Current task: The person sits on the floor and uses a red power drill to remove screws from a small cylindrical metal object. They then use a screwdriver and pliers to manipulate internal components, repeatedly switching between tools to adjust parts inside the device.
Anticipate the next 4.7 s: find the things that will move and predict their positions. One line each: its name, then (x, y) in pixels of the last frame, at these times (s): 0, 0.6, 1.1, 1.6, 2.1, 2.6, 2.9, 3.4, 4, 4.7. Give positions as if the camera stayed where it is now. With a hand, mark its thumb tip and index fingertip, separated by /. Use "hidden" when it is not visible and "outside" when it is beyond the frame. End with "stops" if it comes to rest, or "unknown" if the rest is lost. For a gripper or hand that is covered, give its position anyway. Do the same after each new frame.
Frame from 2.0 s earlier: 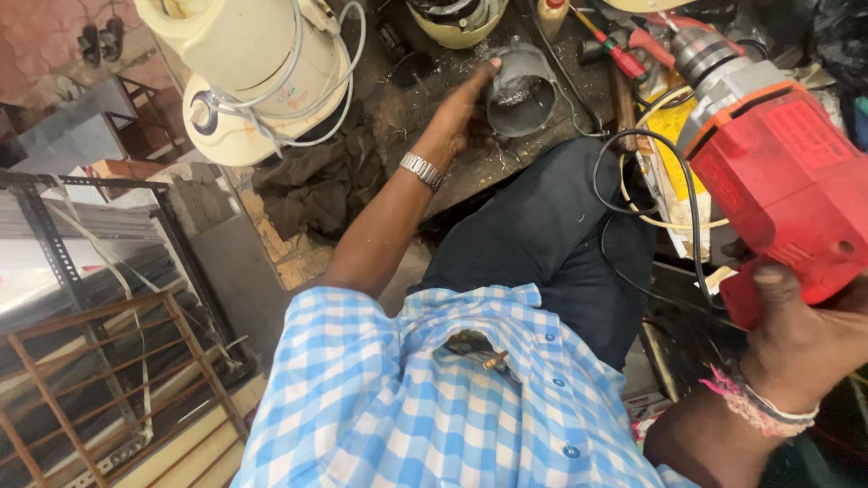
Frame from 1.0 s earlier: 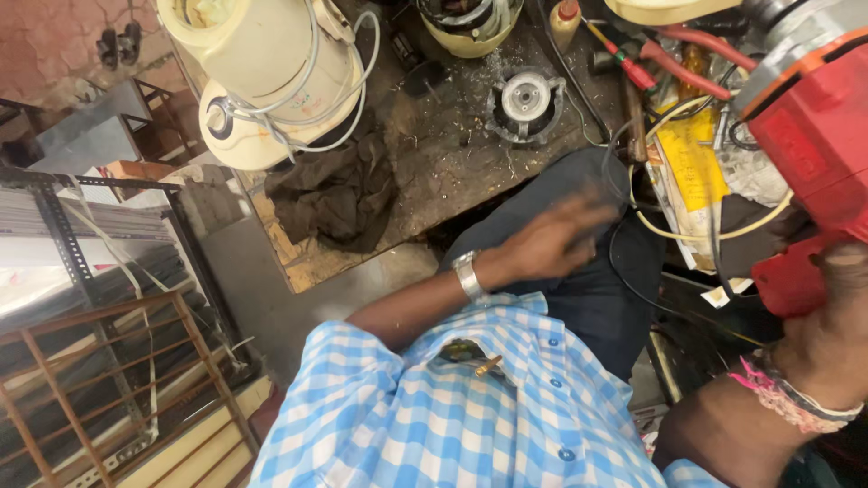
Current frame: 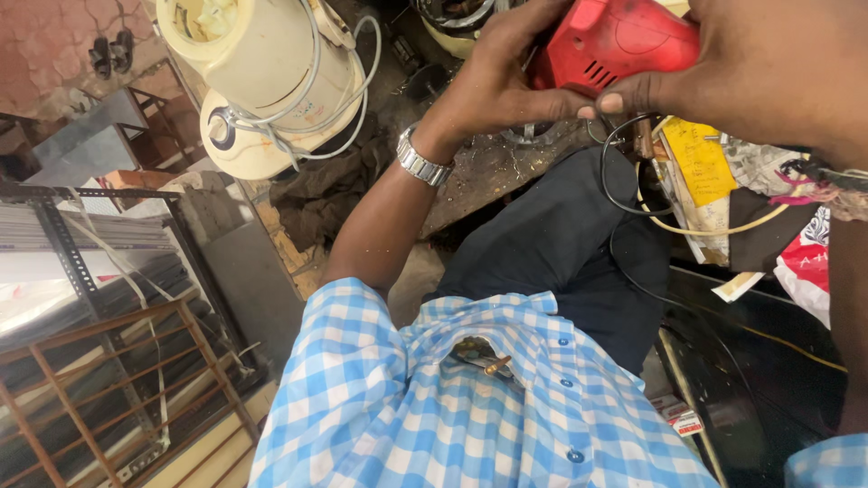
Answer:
red power drill: (613, 47) (545, 51) (548, 49) (549, 42) (576, 38) (556, 40) (581, 32) (780, 26) (824, 225) outside
cylindrical metal motor housing: (529, 131) (529, 131) (522, 119) (524, 116) (528, 115) (531, 117) (531, 114) (536, 108) stops
left hand: (582, 120)/outside (528, 172)/(456, 93) (538, 148)/(487, 90) (545, 146)/(496, 86) (547, 147)/(497, 85) (546, 147)/(495, 86) (544, 149)/(496, 87) (541, 152)/(494, 92) (535, 148)/(491, 89) (531, 150)/(485, 90)
right hand: (604, 120)/(646, 40) (558, 94)/(590, 17) (552, 110)/(577, 23) (559, 99)/(602, 1) (588, 75)/(607, 31) (558, 88)/(582, 10) (585, 51)/(618, 48) (766, 85)/(750, 67) (839, 291)/(783, 255) outside/(840, 202)

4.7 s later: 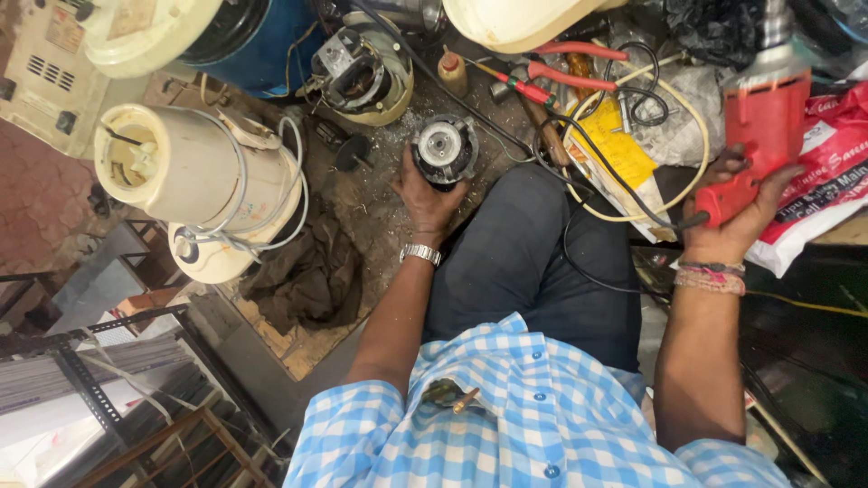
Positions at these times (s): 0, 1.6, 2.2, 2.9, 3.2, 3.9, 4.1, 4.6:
red power drill: (766, 129) (724, 150) stops
red and green screwdriver: (521, 87) (521, 87) (521, 87) (549, 182) (487, 176) (435, 179) (455, 174) (570, 193)
red-handled pliers: (570, 64) (570, 64) (570, 64) (570, 64) (570, 64) (606, 72) (644, 109) (672, 214)
left hand: (466, 181)/(406, 142) (466, 182)/(409, 146) (459, 190)/(387, 150) (459, 230)/(403, 185) (465, 224)/(444, 212) (423, 217)/(435, 230) (435, 207)/(445, 208) (523, 202)/(509, 148)
right hand: (806, 174)/(755, 150) (625, 24)/(644, 1) (538, 98)/(536, 77) (586, 200)/(607, 191) (575, 127)/(594, 86) (615, 92)/(627, 88) (618, 152)/(622, 136) (605, 218)/(631, 188)

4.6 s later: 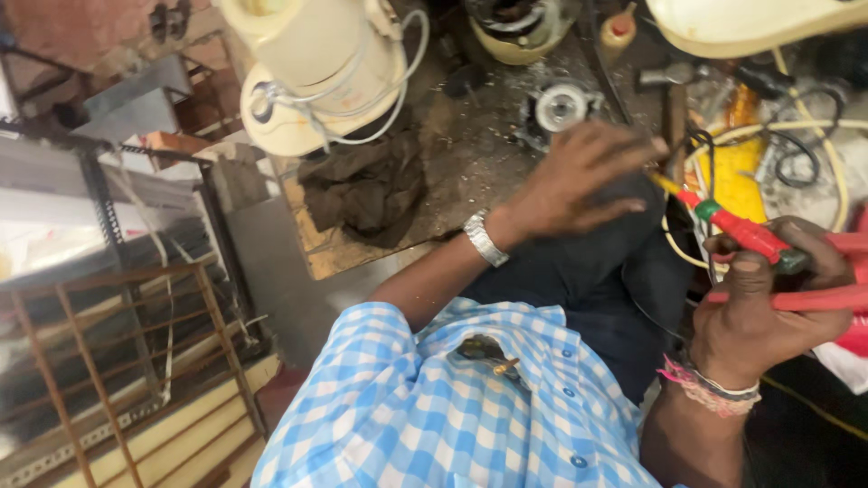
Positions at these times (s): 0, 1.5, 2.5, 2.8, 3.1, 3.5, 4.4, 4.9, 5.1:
cylindrical metal motor housing: (560, 113) (560, 113) (560, 113) (560, 113) (566, 103) (580, 112) (590, 108) stops
red and green screwdriver: (716, 217) (701, 185) (699, 174) (696, 195) (577, 62) (579, 68) (708, 186) (712, 174) (712, 171)
red-handled pliers: (825, 282) (854, 329) (833, 303) (839, 312) (826, 313) (821, 311) (858, 349) (862, 399) outside
left hand: (636, 207)/(658, 146) (733, 173)/(678, 165) (719, 151)/(708, 139) (715, 175)/(696, 165) (561, 125)/(578, 36) (589, 130)/(564, 38) (709, 208)/(691, 167) (740, 161)/(688, 153) (740, 158)/(692, 152)
right hand: (744, 257)/(781, 238) (776, 263)/outside (738, 285)/(785, 289) (743, 296)/(792, 297) (734, 299)/(777, 303) (729, 300)/(772, 302) (772, 313)/(828, 316) (819, 331)/(857, 333) (828, 348)/(842, 356)

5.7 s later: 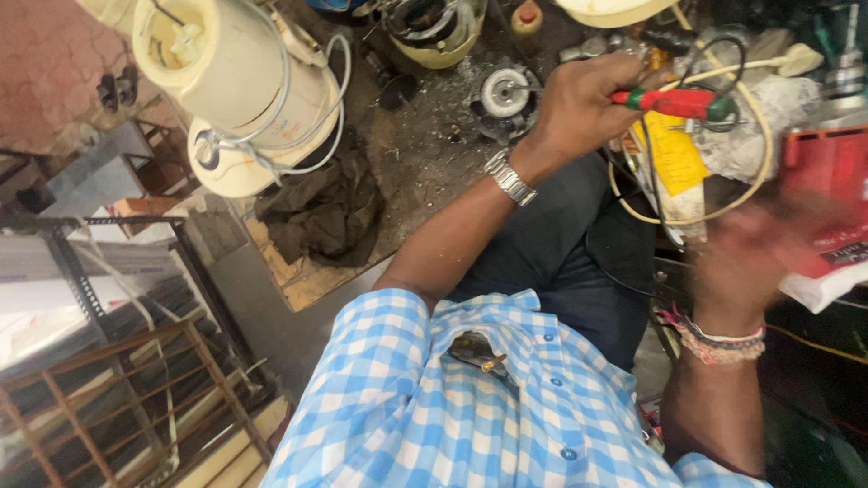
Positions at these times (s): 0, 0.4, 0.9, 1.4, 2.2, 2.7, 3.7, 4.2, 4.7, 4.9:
cylindrical metal motor housing: (505, 100) (505, 100) (505, 100) (505, 100) (490, 90) (498, 87) (490, 92) stops
red and green screwdriver: (644, 100) (630, 120) (628, 113) (604, 63) (472, 85) (496, 101) (622, 135) (630, 65) (630, 97) (632, 95)
red-handled pliers: (773, 237) (782, 219) (794, 233) (688, 144) (777, 230) (761, 228) (791, 254) (850, 325) (809, 203) (820, 212)
left hand: (649, 97)/(618, 92) (644, 104)/(606, 105) (649, 85)/(606, 98) (621, 64)/(588, 64) (485, 107)/(465, 16) (511, 119)/(483, 35) (652, 119)/(603, 121) (656, 47)/(614, 60) (641, 70)/(612, 78) (650, 65)/(608, 80)
right hand: (706, 220)/(745, 211) (696, 229)/(740, 223) (711, 233)/(763, 222) (652, 196)/(689, 167) (691, 250)/(728, 245) (681, 250)/(717, 248) (709, 252)/(749, 247) (782, 237)/(842, 229) (727, 203)/(779, 188) (733, 211)/(785, 202)

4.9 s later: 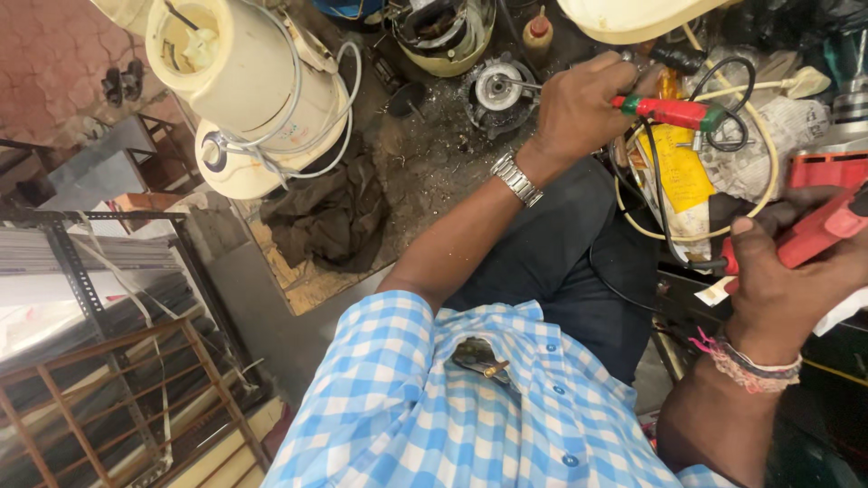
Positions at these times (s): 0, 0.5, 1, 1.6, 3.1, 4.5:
red and green screwdriver: (640, 107) (484, 92) (514, 95) (601, 185) (593, 199) (399, 92)
red-handled pliers: (825, 228) (814, 251) (801, 247) (811, 259) (675, 259) (639, 220)
left hand: (659, 78)/(616, 91) (499, 101)/(486, 43) (535, 117)/(485, 31) (622, 172)/(583, 168) (613, 169)/(577, 171) (421, 53)/(445, 84)
right hand: (738, 224)/(789, 217) (726, 244)/(772, 234) (713, 248)/(758, 235) (720, 254)/(762, 241) (626, 259)/(663, 257) (619, 272)/(645, 237)

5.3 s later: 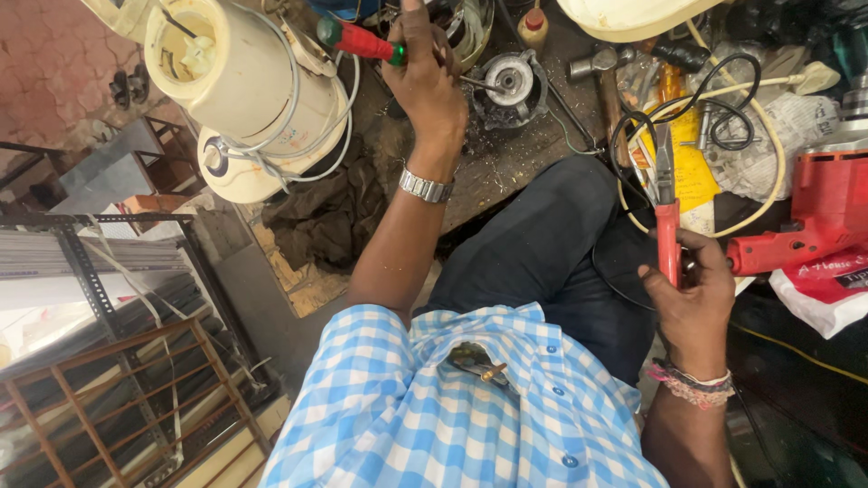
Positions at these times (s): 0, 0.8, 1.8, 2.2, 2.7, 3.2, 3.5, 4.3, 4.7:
red and green screwdriver: (393, 53) (409, 66) (474, 140) (489, 188) (600, 235) (704, 239) (631, 173) (593, 92) (551, 64)
red-handled pliers: (667, 217) (587, 67) (738, 113) (739, 38) (741, 60) (741, 60) (741, 60) (741, 60) hidden
left hand: (407, 13)/(431, 47) (445, 41)/(441, 30) (485, 156)/(471, 136) (490, 197)/(482, 182) (508, 133)/(474, 76) (541, 128)/(470, 61) (535, 139)/(473, 56) (534, 132)/(506, 53) (533, 134)/(496, 47)
right hand: (642, 270)/(669, 234) (618, 103)/(616, 5) (730, 167)/(759, 128) (742, 81)/(755, 30) (619, 256)/(622, 232) (702, 260)/(711, 236) (633, 197)/(647, 176) (639, 104)/(648, 94) (605, 68)/(614, 58)

